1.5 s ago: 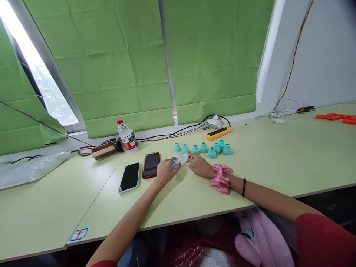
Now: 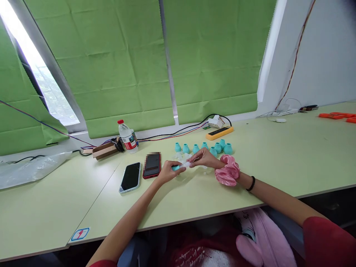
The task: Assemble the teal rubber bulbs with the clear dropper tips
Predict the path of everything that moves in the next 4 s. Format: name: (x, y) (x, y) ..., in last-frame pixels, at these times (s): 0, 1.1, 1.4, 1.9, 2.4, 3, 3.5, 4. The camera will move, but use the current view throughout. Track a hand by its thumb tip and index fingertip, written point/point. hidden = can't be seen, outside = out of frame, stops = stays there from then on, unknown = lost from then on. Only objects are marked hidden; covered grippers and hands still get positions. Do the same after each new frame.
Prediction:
teal rubber bulb: (176, 168) (182, 171) (181, 170) (185, 177) (228, 145) (239, 145) stops
clear dropper tip: (185, 165) (187, 164) (187, 163) (189, 163) (227, 133) hidden hidden (241, 136)
left hand: (185, 168)/(184, 170) (187, 169)/(184, 166) (187, 168)/(185, 163) (186, 165)/(189, 168) (182, 172)/(179, 170) (179, 173)/(182, 172) (180, 172)/(182, 170) (181, 170)/(183, 167)
right hand: (191, 167)/(189, 162) (192, 165)/(190, 162) (191, 162)/(189, 159) (190, 156)/(190, 159) (226, 125)/(227, 128) (240, 130)/(244, 130) (228, 128)/(228, 125) (188, 169)/(186, 168)

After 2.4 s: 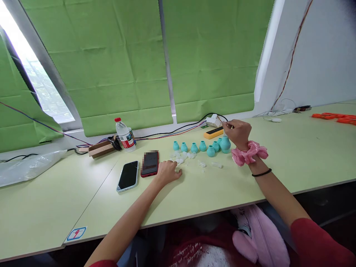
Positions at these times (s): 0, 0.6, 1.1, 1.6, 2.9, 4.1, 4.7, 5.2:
teal rubber bulb: (225, 144) (236, 144) stops
clear dropper tip: (225, 132) hidden hidden (238, 135) stops
left hand: (180, 170)/(177, 168) (177, 171)/(180, 170) (178, 170)/(180, 169) (179, 169)/(181, 165) (177, 166)/(181, 165) (177, 159)/(179, 158) (178, 160)/(180, 159) (185, 162)/(185, 156)
right hand: (224, 124)/(225, 127) (238, 129)/(241, 129) (225, 127)/(225, 124) (186, 168)/(184, 166) (189, 163)/(184, 164) (189, 162)/(185, 162) (190, 162)/(186, 163) (189, 158)/(187, 155)

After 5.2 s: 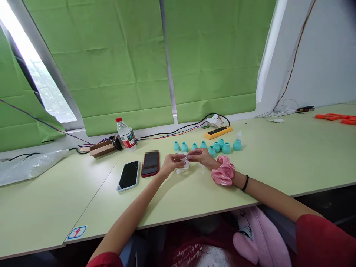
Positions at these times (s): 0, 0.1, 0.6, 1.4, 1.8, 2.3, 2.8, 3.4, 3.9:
left hand: (186, 162)/(185, 156) (184, 161)/(184, 156) (184, 160)/(184, 156) (183, 159)/(183, 156) (182, 159)/(182, 155) (182, 159)/(182, 156) (183, 159)/(182, 157) (181, 157)/(180, 151) (182, 158)/(183, 152)

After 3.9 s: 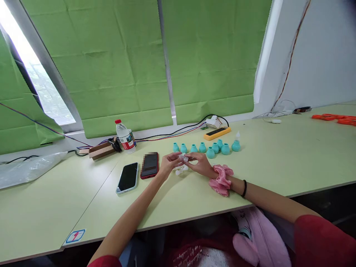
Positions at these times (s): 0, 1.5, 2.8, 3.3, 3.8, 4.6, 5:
teal rubber bulb: (194, 148) hidden (176, 163) (180, 165) (183, 168) (171, 159) (172, 160)
clear dropper tip: (184, 158) (190, 150) (187, 162) (188, 163) (192, 168) (179, 157) (184, 158)
left hand: (182, 159)/(182, 154) (182, 161)/(181, 152) (185, 167)/(183, 165) (187, 168)/(186, 164) (190, 172)/(190, 164) (178, 160)/(176, 158) (180, 161)/(180, 160)
right hand: (185, 163)/(183, 157) (189, 154)/(188, 149) (187, 165)/(182, 162) (188, 165)/(185, 167) (190, 166)/(192, 170) (189, 169)/(187, 167) (188, 158)/(188, 156)

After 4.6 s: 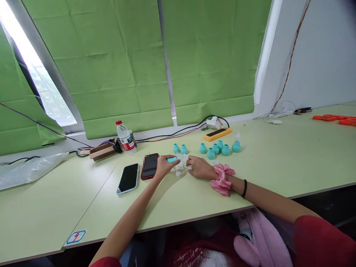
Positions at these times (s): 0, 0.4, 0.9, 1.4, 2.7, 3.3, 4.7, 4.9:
teal rubber bulb: (172, 159) (173, 161) (173, 162) (174, 161) (186, 152) (196, 152) stops
clear dropper tip: (180, 158) (184, 159) (185, 159) (185, 159) (193, 144) stops
left hand: (179, 161)/(177, 158) (181, 162)/(180, 161) (181, 163)/(182, 164) (183, 162)/(183, 162) (179, 156)/(182, 154) (185, 169)/(185, 161) unknown
right hand: (190, 170)/(188, 167) (189, 159)/(189, 157) (190, 161)/(188, 158) (190, 159)/(188, 156) (197, 141)/(195, 142) (195, 146)/(194, 143) (186, 167)/(183, 162) (186, 169)/(181, 160)

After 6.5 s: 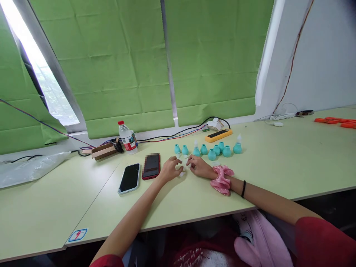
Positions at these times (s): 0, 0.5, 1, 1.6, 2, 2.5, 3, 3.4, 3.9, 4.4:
clear dropper tip: hidden hidden hidden (201, 169) (191, 166) stops
left hand: (182, 168)/(183, 165) (181, 170)/(185, 164) (192, 173)/(192, 168) (189, 173)/(193, 170) (185, 171)/(189, 169) (187, 173)/(187, 174) (187, 168)/(188, 168) (187, 167)/(188, 169) (186, 169)/(186, 170) (185, 173)/(186, 172)
right hand: (191, 167)/(186, 167) (189, 166)/(186, 163) (192, 160)/(188, 161) (205, 170)/(196, 169) (193, 168)/(190, 166) (192, 170)/(187, 167) (190, 169)/(187, 169) (190, 169)/(187, 170) stops

